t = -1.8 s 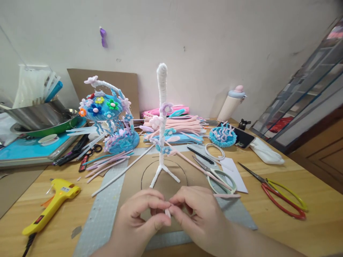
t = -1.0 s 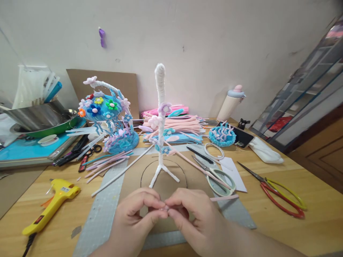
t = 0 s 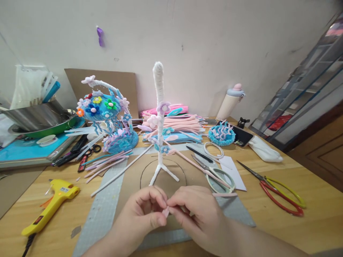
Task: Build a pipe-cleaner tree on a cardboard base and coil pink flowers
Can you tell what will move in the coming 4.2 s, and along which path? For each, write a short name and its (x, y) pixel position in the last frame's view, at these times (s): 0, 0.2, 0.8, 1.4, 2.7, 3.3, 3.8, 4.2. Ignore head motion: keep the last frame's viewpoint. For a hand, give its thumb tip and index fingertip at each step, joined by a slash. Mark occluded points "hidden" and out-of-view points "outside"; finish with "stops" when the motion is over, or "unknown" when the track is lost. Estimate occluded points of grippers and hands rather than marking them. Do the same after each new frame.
pale pink pipe cleaner: (217, 195) (217, 194) (215, 188) (209, 182) (212, 194) (214, 192) (217, 194) (225, 207)
left hand: (168, 218)/(164, 210) (168, 208)/(164, 209) (172, 212)/(165, 216) (172, 224)/(165, 219) (162, 195)/(157, 203) (164, 194)/(159, 202) (168, 195)/(164, 200) (165, 194)/(162, 202)
right hand: (173, 209)/(169, 212) (172, 207)/(169, 211) (173, 210)/(167, 214) (173, 216)/(170, 220) (168, 200)/(166, 204) (170, 198)/(167, 198) (173, 195)/(169, 198) (173, 196)/(170, 203)

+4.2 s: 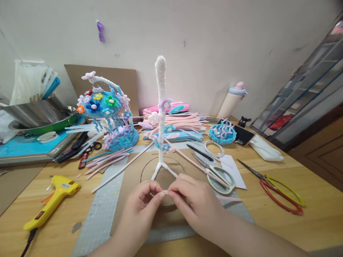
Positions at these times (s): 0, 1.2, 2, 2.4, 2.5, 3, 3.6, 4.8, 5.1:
pale pink pipe cleaner: (226, 205) (225, 194) (224, 192) (215, 193) (215, 193) (214, 192) (217, 199) (216, 196) (216, 196)
left hand: (165, 191)/(163, 199) (173, 208)/(167, 216) (172, 209)/(169, 215) (160, 207)/(161, 215) (159, 208)/(161, 216) (164, 204)/(164, 213) (165, 191)/(162, 199) (163, 200)/(167, 205) (164, 201)/(166, 207)
right hand: (173, 193)/(171, 200) (172, 211)/(170, 211) (175, 209)/(173, 210) (172, 207)/(175, 211) (172, 208)/(175, 211) (171, 209)/(173, 211) (169, 198)/(170, 208) (172, 201)/(169, 204) (172, 200)/(171, 203)

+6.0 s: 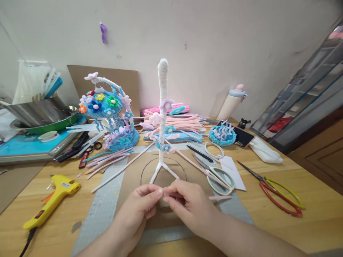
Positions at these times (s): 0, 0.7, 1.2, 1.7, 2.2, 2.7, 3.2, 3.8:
pale pink pipe cleaner: (214, 198) (223, 202) (169, 205) (232, 206) (166, 199) (174, 234) (159, 202) (152, 173)
left hand: (165, 190)/(162, 196) (165, 192)/(162, 199) (174, 207)/(166, 221) (172, 205)/(168, 215) (168, 196)/(165, 203) (159, 186)/(159, 193) (165, 152)/(165, 162) (170, 139)/(164, 153)
right hand: (167, 198)/(164, 200) (164, 200)/(171, 204) (171, 209)/(173, 211) (169, 207)/(171, 213) (165, 199)/(172, 204) (154, 196)/(158, 197) (160, 159)/(159, 152) (167, 146)/(170, 140)

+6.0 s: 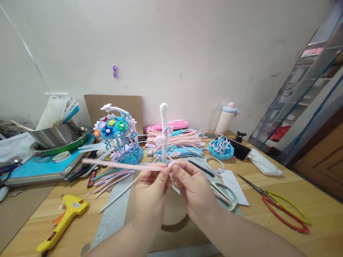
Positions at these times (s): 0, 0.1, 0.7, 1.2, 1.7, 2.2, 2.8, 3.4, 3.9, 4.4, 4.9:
pale pink pipe cleaner: (131, 167) (120, 163) (141, 144) (137, 159) (143, 147) (114, 206) (111, 181) (137, 168) (113, 184) (115, 198) (126, 160)
left hand: (169, 167)/(168, 168) (168, 166)/(168, 166) (168, 163)/(165, 163) (176, 200)/(181, 187) (177, 190)/(176, 188) (169, 174)/(169, 172) (172, 176)/(169, 177) (176, 210)/(181, 203) (173, 188)/(173, 182) (172, 177)/(175, 173) (169, 175)/(168, 175)
right hand: (173, 165)/(171, 167) (174, 164)/(172, 166) (173, 165)/(171, 168) (173, 199)/(173, 201) (172, 189)/(176, 191) (172, 168)/(170, 174) (178, 168)/(178, 175) (173, 209)/(174, 209) (171, 185)/(169, 185) (176, 162)/(175, 172) (171, 170)/(174, 180)

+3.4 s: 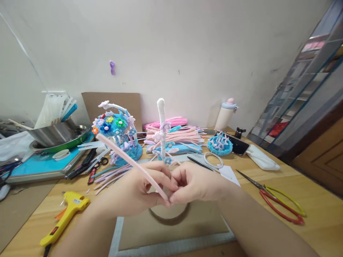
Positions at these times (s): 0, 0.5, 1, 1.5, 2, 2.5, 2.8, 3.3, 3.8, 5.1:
pale pink pipe cleaner: (134, 164) (110, 180) (112, 193) (122, 157) (139, 164) (122, 192) (133, 205) (134, 162) (140, 179) (141, 190)
left hand: (173, 204)/(178, 197) (170, 183)/(169, 177) (169, 172)/(172, 168) (166, 170)/(164, 170) (173, 190)/(175, 186) (166, 167)/(172, 164) (166, 171)/(170, 165) (171, 173)/(171, 173) (174, 190)/(180, 188) (171, 177)/(173, 177)
right hand: (170, 203)/(171, 203) (168, 180)/(166, 180) (173, 157)/(172, 168) (168, 166)/(171, 176) (169, 192)/(178, 194) (170, 160)/(169, 166) (170, 159)/(170, 170) (172, 166)/(175, 172) (173, 192)/(177, 191) (177, 157)/(173, 166)

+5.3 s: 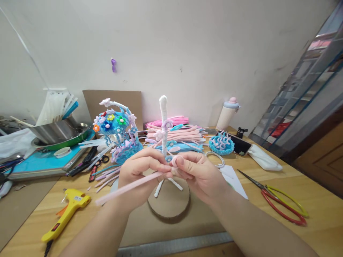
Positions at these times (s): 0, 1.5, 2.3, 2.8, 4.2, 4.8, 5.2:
pale pink pipe cleaner: (139, 183) (151, 189) (152, 186) (154, 179) (159, 179) (154, 173) (151, 174)
left hand: (172, 175)/(173, 174) (181, 205)/(183, 193) (171, 168)/(172, 160) (172, 172)/(172, 174) (176, 194)/(180, 185) (173, 176)/(174, 166) (170, 171)/(174, 162)
right hand: (177, 158)/(176, 170) (174, 202)/(170, 201) (172, 157)/(172, 167) (179, 152)/(178, 162) (169, 191)/(171, 195) (168, 169)/(176, 176) (171, 164)/(170, 171)

